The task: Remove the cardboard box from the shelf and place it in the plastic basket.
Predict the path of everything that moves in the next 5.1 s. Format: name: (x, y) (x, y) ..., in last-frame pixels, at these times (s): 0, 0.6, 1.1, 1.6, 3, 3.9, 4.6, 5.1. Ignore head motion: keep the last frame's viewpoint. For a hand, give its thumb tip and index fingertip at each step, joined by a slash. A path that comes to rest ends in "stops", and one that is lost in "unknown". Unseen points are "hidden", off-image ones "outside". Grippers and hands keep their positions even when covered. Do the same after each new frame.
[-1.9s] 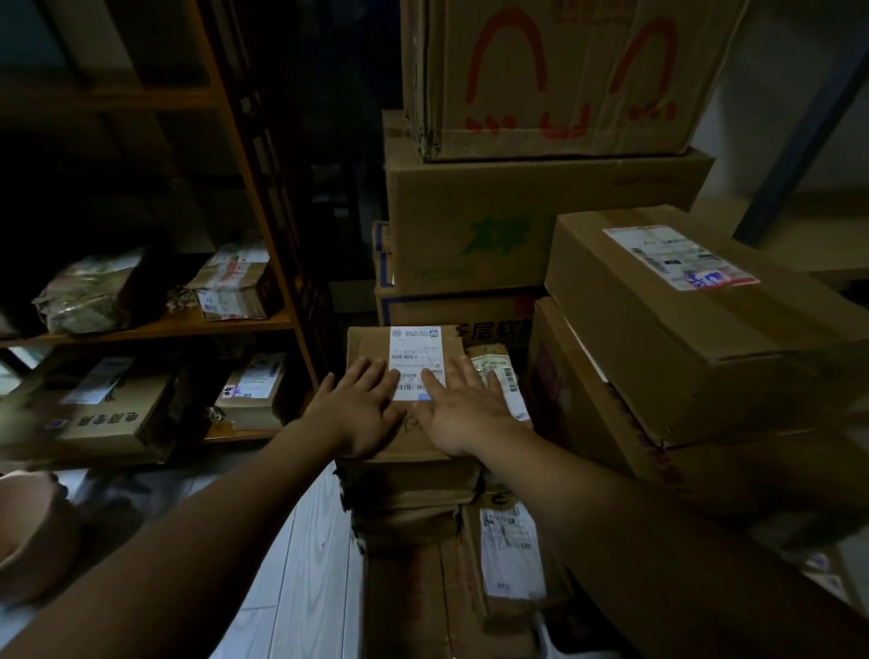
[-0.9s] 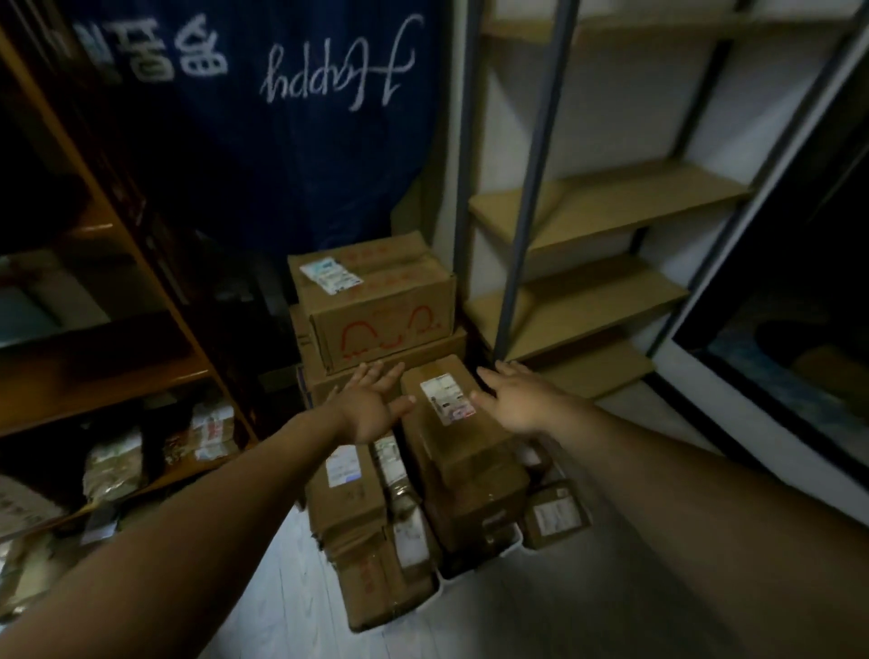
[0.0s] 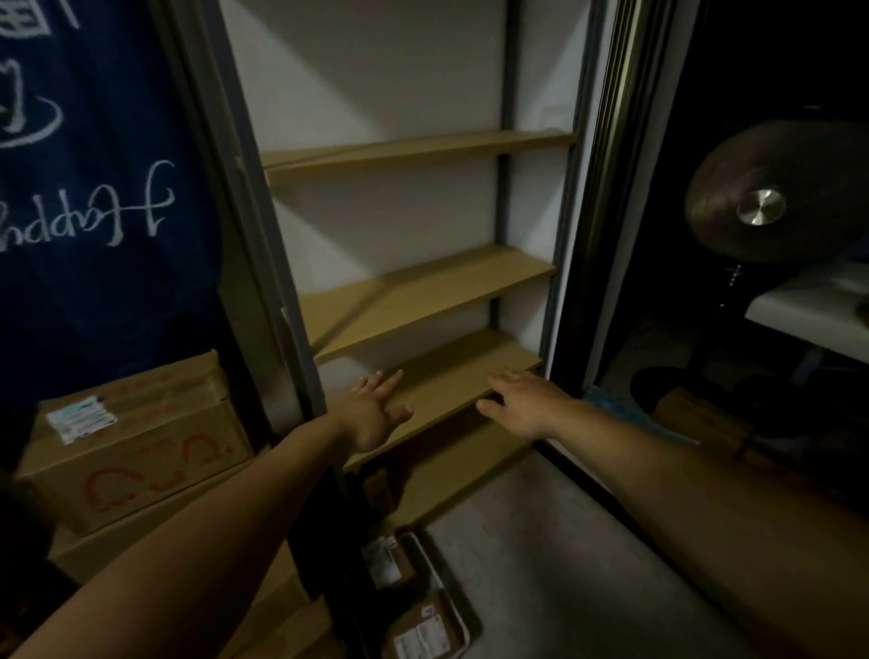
flat cardboard box labeled 9817: (379, 490) (379, 490) (379, 490) (379, 490) (389, 484) (442, 483) (491, 376) (548, 268)
left hand: (413, 404)/(398, 366) (441, 340)/(422, 323) (420, 415)/(388, 417) (400, 476)/(376, 469) (387, 475)/(380, 482) (441, 465)/(442, 472) (533, 368)/(499, 368) (591, 278)/(560, 264)
right hand: (474, 399)/(484, 369) (495, 330)/(498, 312) (449, 394)/(442, 384) (419, 462)/(411, 450) (394, 468)/(397, 459) (437, 463)/(441, 465) (524, 374)/(517, 363) (597, 276)/(589, 260)

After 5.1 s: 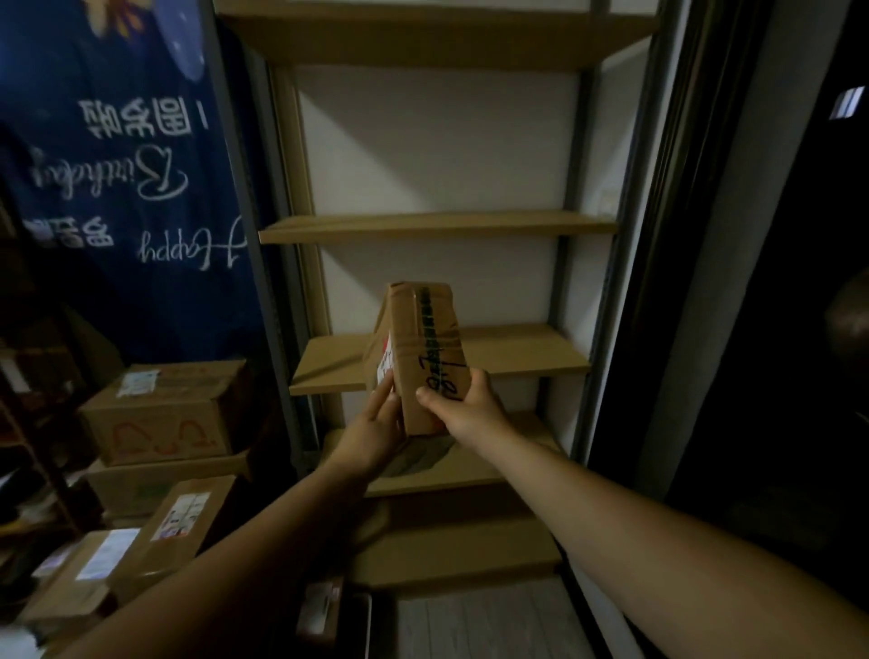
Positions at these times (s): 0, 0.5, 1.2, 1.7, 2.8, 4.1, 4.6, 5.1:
flat cardboard box labeled 9817: (418, 364) (407, 314) (370, 258) (365, 237) (375, 231) (207, 347) outside outside
left hand: (400, 387)/(395, 363) (385, 322)/(382, 300) (319, 299)/(317, 296) (306, 289)/(305, 284) (285, 239)/(287, 225) (92, 385)/(107, 369) outside outside
right hand: (415, 388)/(453, 367) (376, 352)/(451, 276) (429, 304)/(435, 244) (430, 274)/(442, 227) (449, 232)/(459, 206) (305, 326)/(299, 315) (59, 375)/(90, 370) (91, 356)/(106, 363)

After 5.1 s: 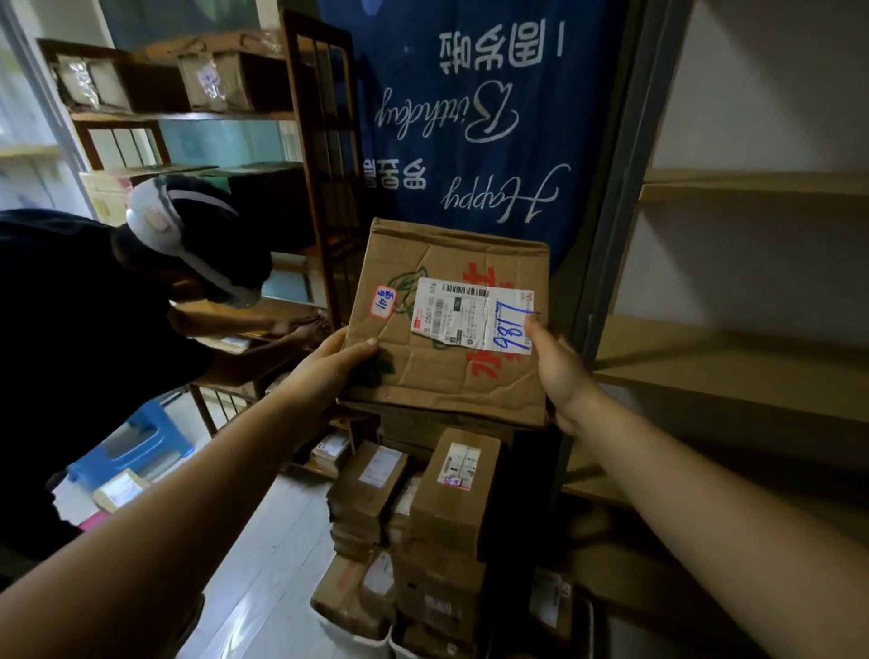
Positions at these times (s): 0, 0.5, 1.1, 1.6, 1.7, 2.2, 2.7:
flat cardboard box labeled 9817: (451, 323) (419, 315) (359, 328) (369, 334) (366, 341) (353, 414) (371, 456)
left hand: (376, 340)/(379, 329) (368, 324)/(374, 321) (316, 329)/(316, 327) (330, 340)/(333, 337) (328, 346)/(334, 345) (320, 416)/(326, 404) (342, 458)/(345, 444)
right hand: (526, 316)/(517, 323) (445, 325)/(478, 314) (379, 346)/(416, 334) (382, 354)/(425, 336) (380, 363)/(420, 343) (357, 429)/(390, 416) (382, 481)/(405, 459)

